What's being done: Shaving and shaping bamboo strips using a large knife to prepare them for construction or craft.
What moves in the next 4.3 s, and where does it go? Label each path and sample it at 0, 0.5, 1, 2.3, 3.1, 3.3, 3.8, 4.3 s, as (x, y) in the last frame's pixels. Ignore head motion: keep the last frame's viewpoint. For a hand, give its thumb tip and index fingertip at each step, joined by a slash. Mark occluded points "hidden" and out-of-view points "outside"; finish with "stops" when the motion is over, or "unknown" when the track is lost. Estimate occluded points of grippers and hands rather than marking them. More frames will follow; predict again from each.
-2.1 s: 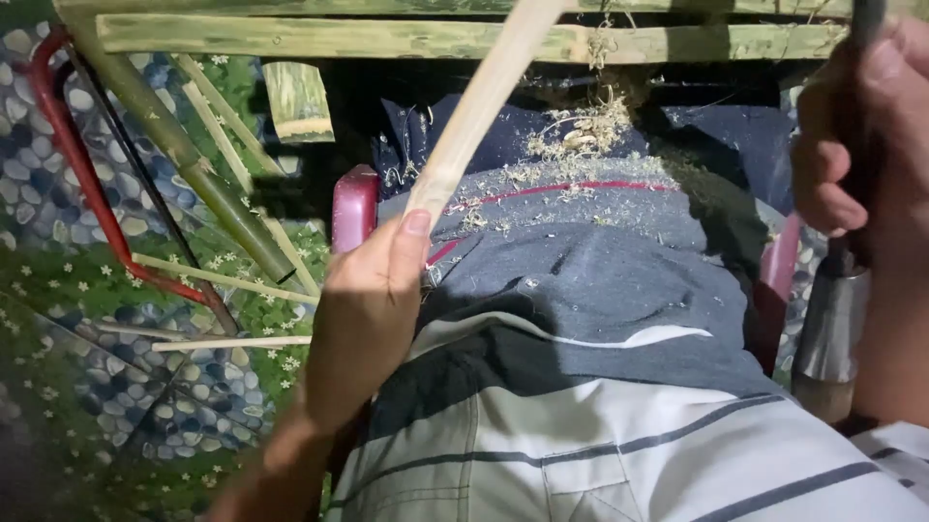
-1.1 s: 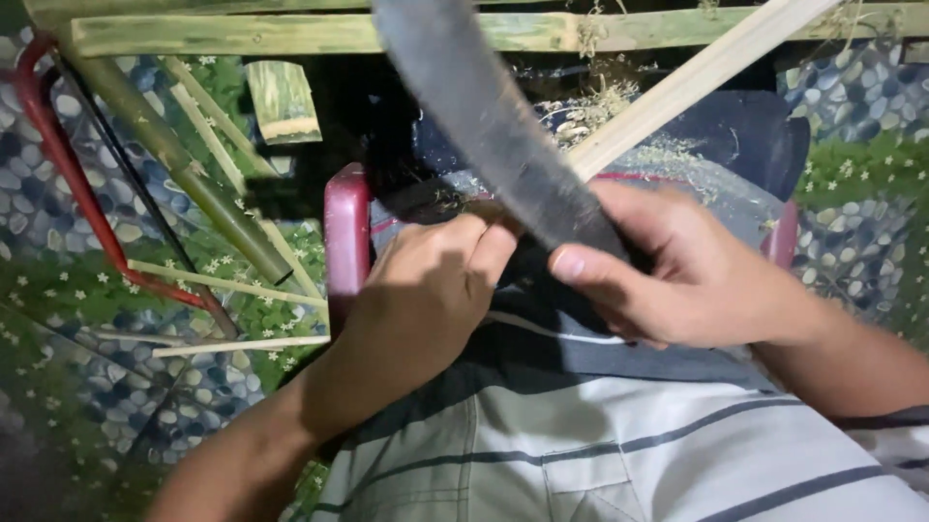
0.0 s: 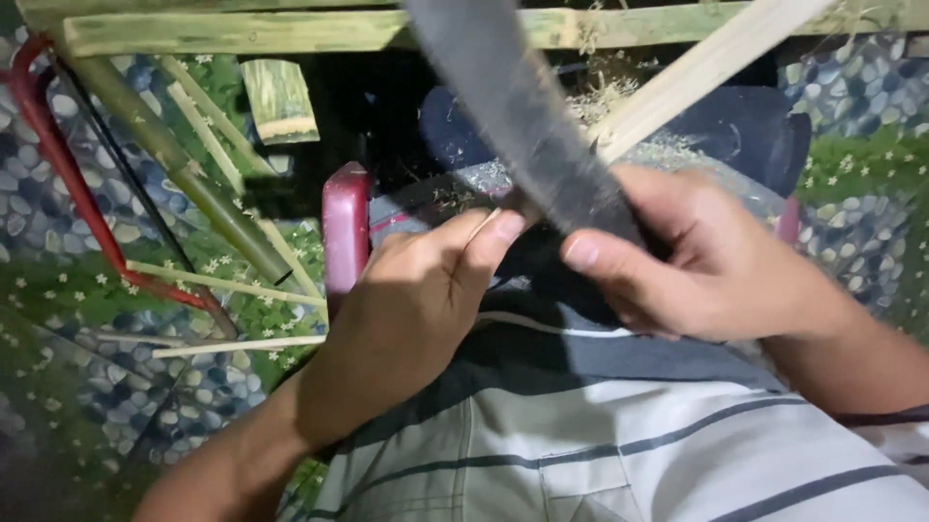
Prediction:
large curved knife: (563, 171) (572, 159) (644, 111) (711, 82) (831, 77) (842, 89) (719, 100) (637, 143)
pale bamboo strip: (617, 133) (624, 126) (572, 155) (567, 160) (578, 170) (568, 180) (583, 172) (554, 183)
left hand: (507, 233)/(481, 280) (482, 245)/(457, 296) (450, 261)/(412, 332) (388, 320)/(404, 361) (388, 340)/(426, 333) (378, 349)/(406, 327) (411, 317)/(444, 328) (434, 293)/(451, 319)
right hand: (577, 254)/(552, 244) (592, 241)/(574, 229) (637, 172)/(664, 204) (699, 158)/(702, 201) (832, 33)/(821, 102) (843, 38)/(846, 119) (719, 170)/(715, 212) (651, 216)/(635, 231)

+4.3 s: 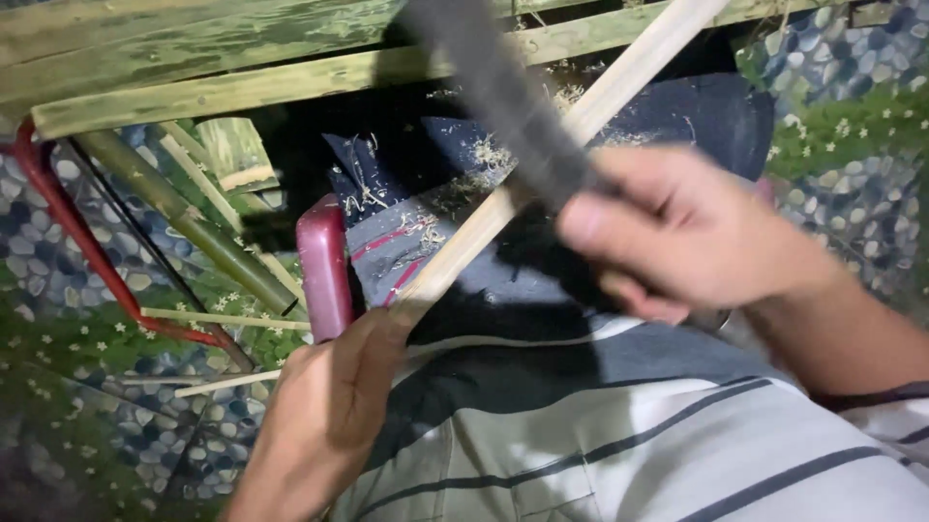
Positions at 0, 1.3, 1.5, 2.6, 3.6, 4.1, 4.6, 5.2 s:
large curved knife: (555, 162) (519, 184) (516, 176) (607, 102) (589, 94) (592, 95) (569, 134) (520, 179)
pale bamboo strip: (505, 200) (562, 136) (558, 127) (513, 185) (481, 198) (491, 205) (499, 203) (482, 223)
left hand: (396, 321)/(423, 342) (487, 215)/(476, 253) (480, 226)/(477, 249) (429, 284)/(421, 319) (416, 295)/(402, 304) (417, 311)/(410, 312) (402, 318)/(419, 325) (402, 327)/(413, 354)
right hand: (576, 232)/(568, 246) (524, 248)/(572, 275) (525, 241)/(559, 266) (607, 159)/(632, 197) (601, 157)/(619, 199) (605, 157)/(610, 197) (582, 198)/(596, 225) (541, 253)/(561, 271)

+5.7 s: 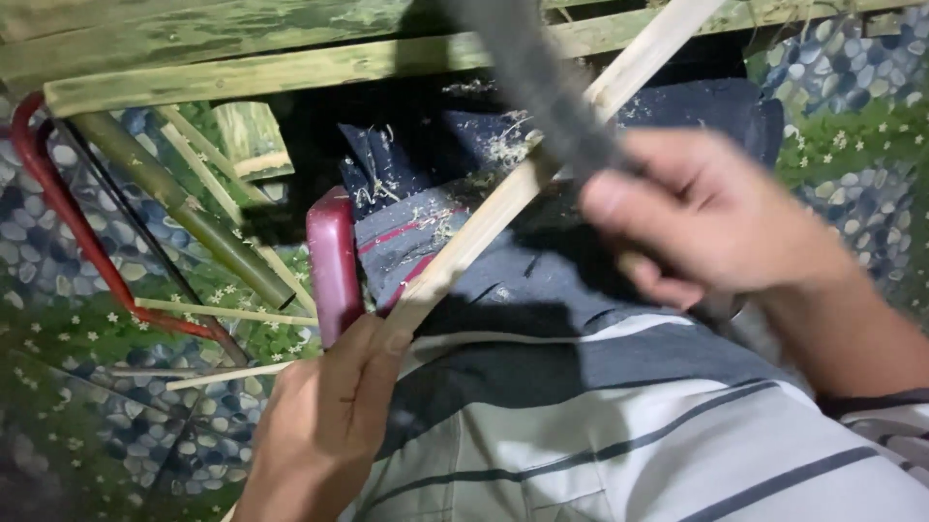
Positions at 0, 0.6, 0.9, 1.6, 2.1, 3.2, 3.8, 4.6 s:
large curved knife: (578, 133) (608, 107) (644, 82) (637, 91) (723, 100) (648, 82) (560, 153) (537, 165)
pale bamboo strip: (501, 207) (501, 204) (499, 212) (474, 220) (475, 218) (493, 197) (508, 207) (507, 213)
left hand: (390, 338)/(419, 325) (389, 349)/(396, 352) (377, 360)/(396, 349) (348, 388)/(349, 426) (338, 396)/(346, 433) (387, 349)/(404, 375) (494, 179)/(486, 270) (498, 199)/(487, 274)
right hand: (597, 206)/(600, 230) (614, 176)/(623, 208) (638, 126)/(659, 177) (644, 157)/(656, 196) (700, 57)/(724, 146) (651, 126)/(596, 82) (588, 221)/(595, 258) (573, 225)/(530, 202)

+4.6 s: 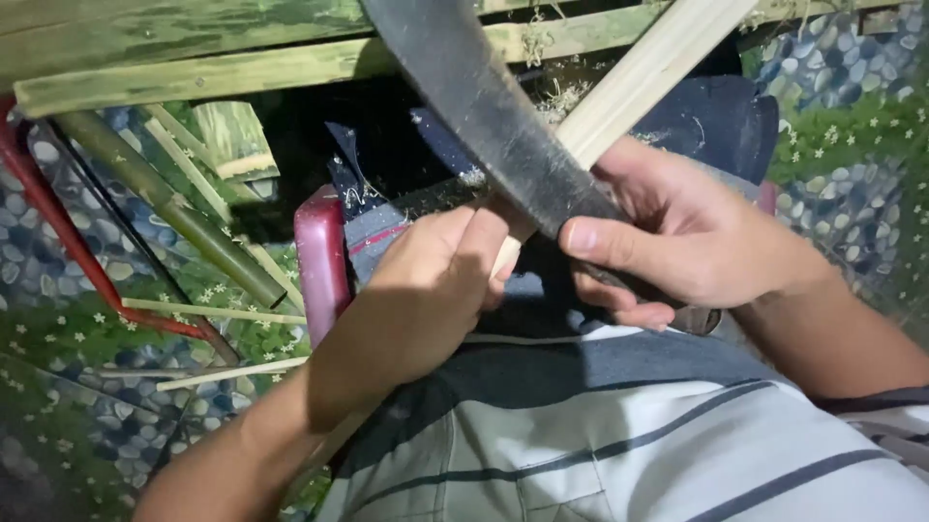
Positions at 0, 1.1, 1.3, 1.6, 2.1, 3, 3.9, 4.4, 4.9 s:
large curved knife: (540, 177) (528, 178) (517, 181) (514, 184) (507, 194) (513, 183) (535, 168) (560, 150) (540, 167)
pale bamboo strip: (508, 225) (490, 233) (485, 235) (481, 236) (476, 248) (466, 229) (463, 214) (471, 202) (465, 209)
left hand: (499, 210)/(487, 286) (475, 212)/(456, 290) (457, 221)/(449, 301) (452, 228)/(453, 312) (447, 233)/(455, 313) (432, 232)/(425, 315) (401, 274)/(403, 367) (403, 285)/(412, 360) (402, 288)/(432, 362)
right hand: (577, 240)/(532, 214) (564, 253)/(527, 259) (553, 254)/(546, 271) (556, 260)/(549, 276) (553, 269)/(564, 282) (550, 261)/(554, 275) (570, 237)/(573, 265) (583, 215)/(593, 238) (571, 242)/(578, 265)

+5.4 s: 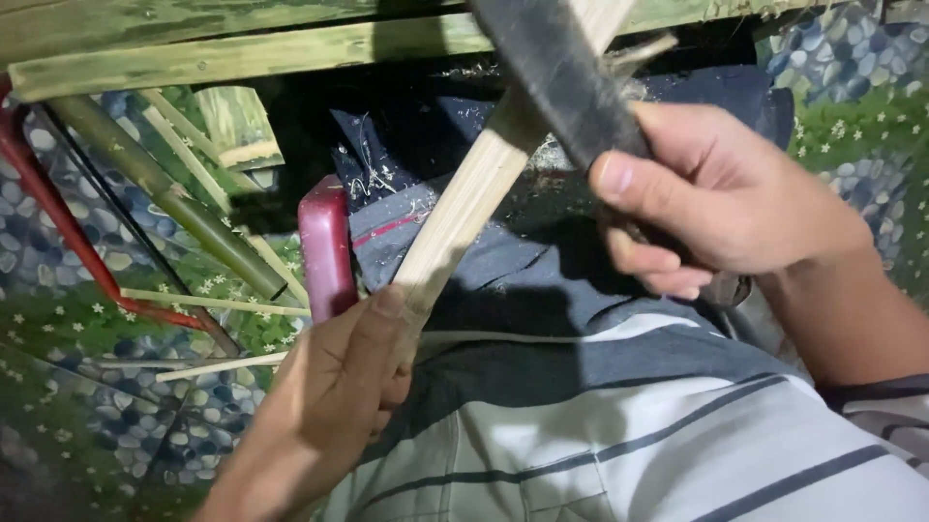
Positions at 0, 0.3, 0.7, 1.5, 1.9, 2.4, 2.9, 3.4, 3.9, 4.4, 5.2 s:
large curved knife: (592, 119) (574, 144) (583, 131) (617, 100) (640, 86) (635, 83) (641, 90) (617, 109) (587, 146) (545, 170) (560, 162)
pale bamboo strip: (476, 188) (477, 202) (479, 199) (483, 190) (486, 191) (486, 188) (488, 197) (472, 189) (491, 192) (479, 218) (501, 220)
left hand: (397, 294)/(409, 378) (401, 300)/(435, 361) (399, 304)/(442, 360) (392, 313)/(443, 314) (394, 317)/(440, 346) (397, 315)/(411, 375) (396, 326)/(438, 355) (397, 308)/(411, 355) (511, 238)/(460, 248) (481, 256)/(443, 274) (474, 275)/(450, 282)
right hand: (606, 182)/(608, 207) (603, 224)/(603, 249) (608, 209)/(588, 229) (632, 172)/(635, 216) (642, 143)/(646, 185) (633, 122)/(636, 158) (648, 132)/(638, 167) (631, 159)/(552, 83) (607, 211)/(523, 148) (573, 241)/(541, 240) (585, 232)/(588, 249)

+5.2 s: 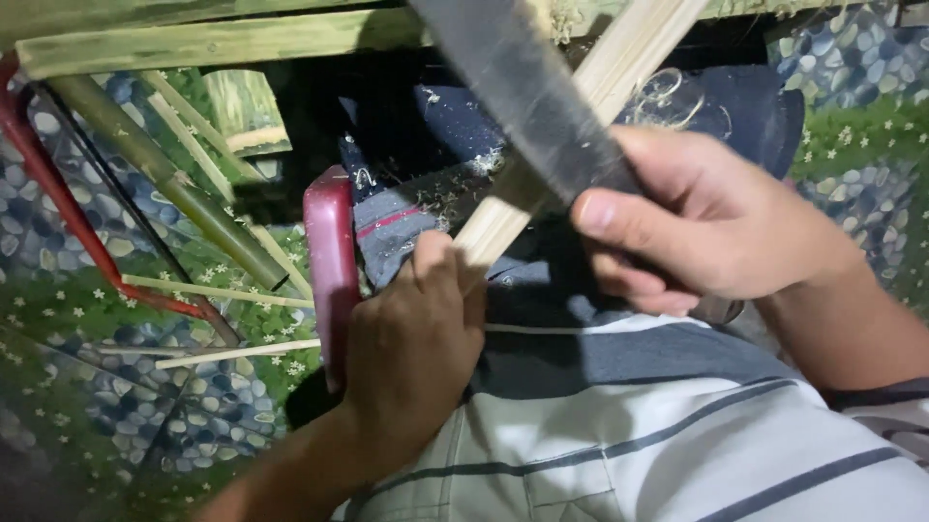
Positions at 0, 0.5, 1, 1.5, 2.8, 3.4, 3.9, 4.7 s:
large curved knife: (569, 148) (603, 115) (585, 136) (580, 128) (693, 78) (650, 102) (587, 132) (624, 103)
pale bamboo strip: (505, 210) (517, 205) (519, 209) (512, 212) (541, 193) (530, 193) (516, 204) (527, 200)
left hand: (477, 265)/(453, 272) (472, 284)/(441, 254) (477, 285)/(436, 254) (480, 280)/(439, 270) (484, 275)/(460, 294) (533, 289)/(473, 289) (497, 261)/(462, 311) (485, 298)/(449, 318)
right hand: (592, 219)/(594, 237) (614, 171)/(583, 184) (601, 207)/(581, 218) (601, 205)/(611, 225) (689, 110)/(707, 150) (657, 163)/(617, 149) (604, 200)/(609, 209) (633, 175)/(608, 187)

